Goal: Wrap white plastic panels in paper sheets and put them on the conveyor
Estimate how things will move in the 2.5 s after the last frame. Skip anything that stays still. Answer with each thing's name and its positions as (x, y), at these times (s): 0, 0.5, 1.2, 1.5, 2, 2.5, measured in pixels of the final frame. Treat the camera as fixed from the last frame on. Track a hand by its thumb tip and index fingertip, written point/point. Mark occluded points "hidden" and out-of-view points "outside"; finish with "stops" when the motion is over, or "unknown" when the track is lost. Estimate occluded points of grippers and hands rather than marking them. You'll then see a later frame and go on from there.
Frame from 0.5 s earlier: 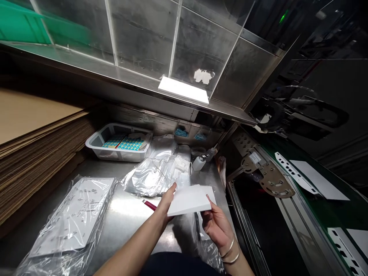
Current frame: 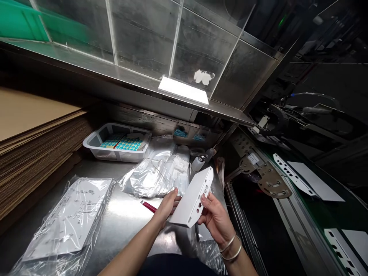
white plastic panel: (193, 198) (193, 200) (191, 203) (189, 199) (151, 194) (161, 186)
white wiping cloth: (180, 166) (180, 166) (180, 166) (180, 166) (178, 167) (154, 193)
left hand: (178, 187)/(179, 189) (175, 192)/(176, 192) (175, 194)/(178, 194) (180, 217)/(178, 192) (140, 211)/(139, 192) (154, 204)/(147, 186)
right hand: (203, 197)/(198, 193) (196, 203)/(193, 202) (193, 204)/(191, 203) (187, 204)/(185, 203) (179, 169)/(177, 167) (162, 188)/(154, 185)

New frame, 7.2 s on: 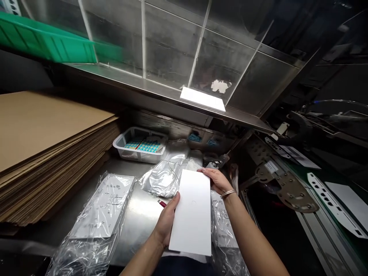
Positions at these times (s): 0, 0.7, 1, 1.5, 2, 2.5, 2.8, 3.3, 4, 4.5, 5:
white plastic panel: (193, 212) (187, 193) (171, 189) (162, 193) (153, 197) (162, 191) (165, 191) (179, 186) (177, 188) (175, 191) (171, 192)
white wiping cloth: (193, 164) (193, 164) (193, 164) (193, 170) (195, 174) (207, 161) (223, 173) (220, 173) (178, 186) (177, 189) (183, 176)
left hand: (181, 193)/(197, 197) (174, 182)/(187, 181) (156, 183)/(168, 179) unknown
right hand: (203, 169)/(198, 171) (201, 192)/(198, 196) (203, 181)/(202, 183) (197, 162)/(197, 165) (198, 172)/(198, 172) (217, 150)/(215, 152) (220, 158)/(220, 160) (217, 166)/(213, 166) (185, 191)/(173, 181) (185, 193)/(172, 183) (188, 175)/(180, 170)

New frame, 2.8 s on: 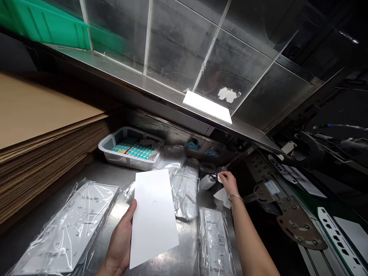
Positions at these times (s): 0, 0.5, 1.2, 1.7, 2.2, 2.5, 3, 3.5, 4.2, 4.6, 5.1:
white plastic panel: (154, 215) (171, 213) (168, 216) (165, 220) (161, 221) (152, 220) (154, 207) (177, 204) (174, 236) (167, 219) (168, 219)
white wiping cloth: (223, 192) (218, 190) (170, 212) (169, 218) (177, 199) (186, 180) (185, 189) stops
left hand: (145, 204)/(156, 200) (157, 195)/(172, 197) (155, 198)/(165, 194) (152, 202)/(162, 195) (142, 201)/(155, 194) (125, 202)/(149, 193) (127, 195)/(146, 190) (186, 252)/(166, 198) (172, 240)/(177, 239) unknown
right hand: (220, 174)/(220, 176) (216, 182)/(211, 181) (178, 220)/(164, 206) (178, 222)/(163, 209) (184, 198)/(174, 190) (191, 169)/(192, 167) (177, 198)/(170, 203) (181, 203)/(169, 213) (183, 231)/(180, 218) (184, 205)/(175, 206) (180, 216)/(175, 211)

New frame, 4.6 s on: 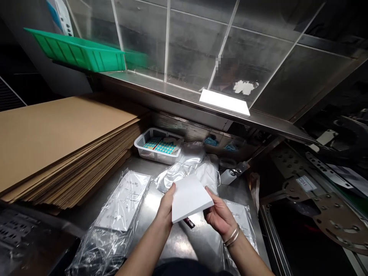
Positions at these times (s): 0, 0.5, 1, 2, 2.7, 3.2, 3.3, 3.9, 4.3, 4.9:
white plastic panel: (191, 198) (192, 198) (191, 198) (189, 197) (182, 223) (143, 224) (148, 216) (156, 205) (146, 194) (149, 189)
right hand: (204, 188)/(197, 188) (201, 193)/(197, 191) (192, 207)/(191, 205) (190, 210)/(187, 206) (196, 175)/(199, 174) (173, 188)/(172, 188) (173, 188)/(174, 188) (175, 181)/(175, 184) (173, 182)/(176, 184) (174, 185)/(176, 183)

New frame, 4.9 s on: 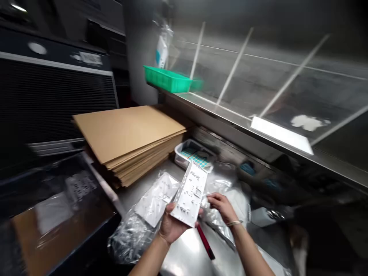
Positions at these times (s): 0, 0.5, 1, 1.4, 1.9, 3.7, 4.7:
white plastic panel: (191, 194) (195, 193) (210, 223) (197, 219) (186, 227) hidden (171, 196)
clear plastic bag: (213, 198) (221, 199) (215, 202) (199, 215) (184, 251) hidden (170, 205)
left hand: (178, 201)/(195, 197) (184, 203)/(192, 194) (207, 216)/(210, 210) (184, 208)/(208, 217) (170, 205)/(191, 206) outside (233, 202)/(249, 214)
right hand: (210, 199)/(211, 199) (229, 187)/(228, 191) (227, 196)/(222, 190) (204, 218)/(194, 214) outside unknown

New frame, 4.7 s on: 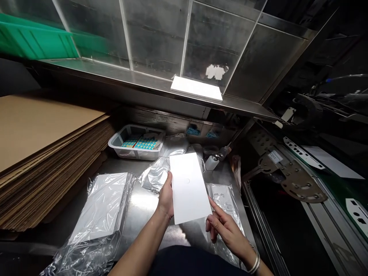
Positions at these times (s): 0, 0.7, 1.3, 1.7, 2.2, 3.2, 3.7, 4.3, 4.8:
white plastic panel: (189, 187) (185, 186) (183, 185) (182, 185) (184, 186) (189, 191) (192, 193) (204, 191) (204, 204)
left hand: (173, 172)/(189, 173) (166, 173)/(181, 173) (163, 173)/(176, 171) (164, 174)/(177, 171) (166, 174)/(180, 172) (170, 177)/(184, 176) (177, 179)/(189, 177) (216, 226)/(197, 182) (205, 209)/(209, 204)
right hand: (210, 214)/(207, 195) (220, 203)/(219, 189) (228, 203)/(224, 185) (219, 215)/(204, 196) (208, 198)/(205, 196) (221, 190)/(219, 193) (217, 188)/(208, 191) (214, 190)/(200, 193) (211, 203)/(208, 194)

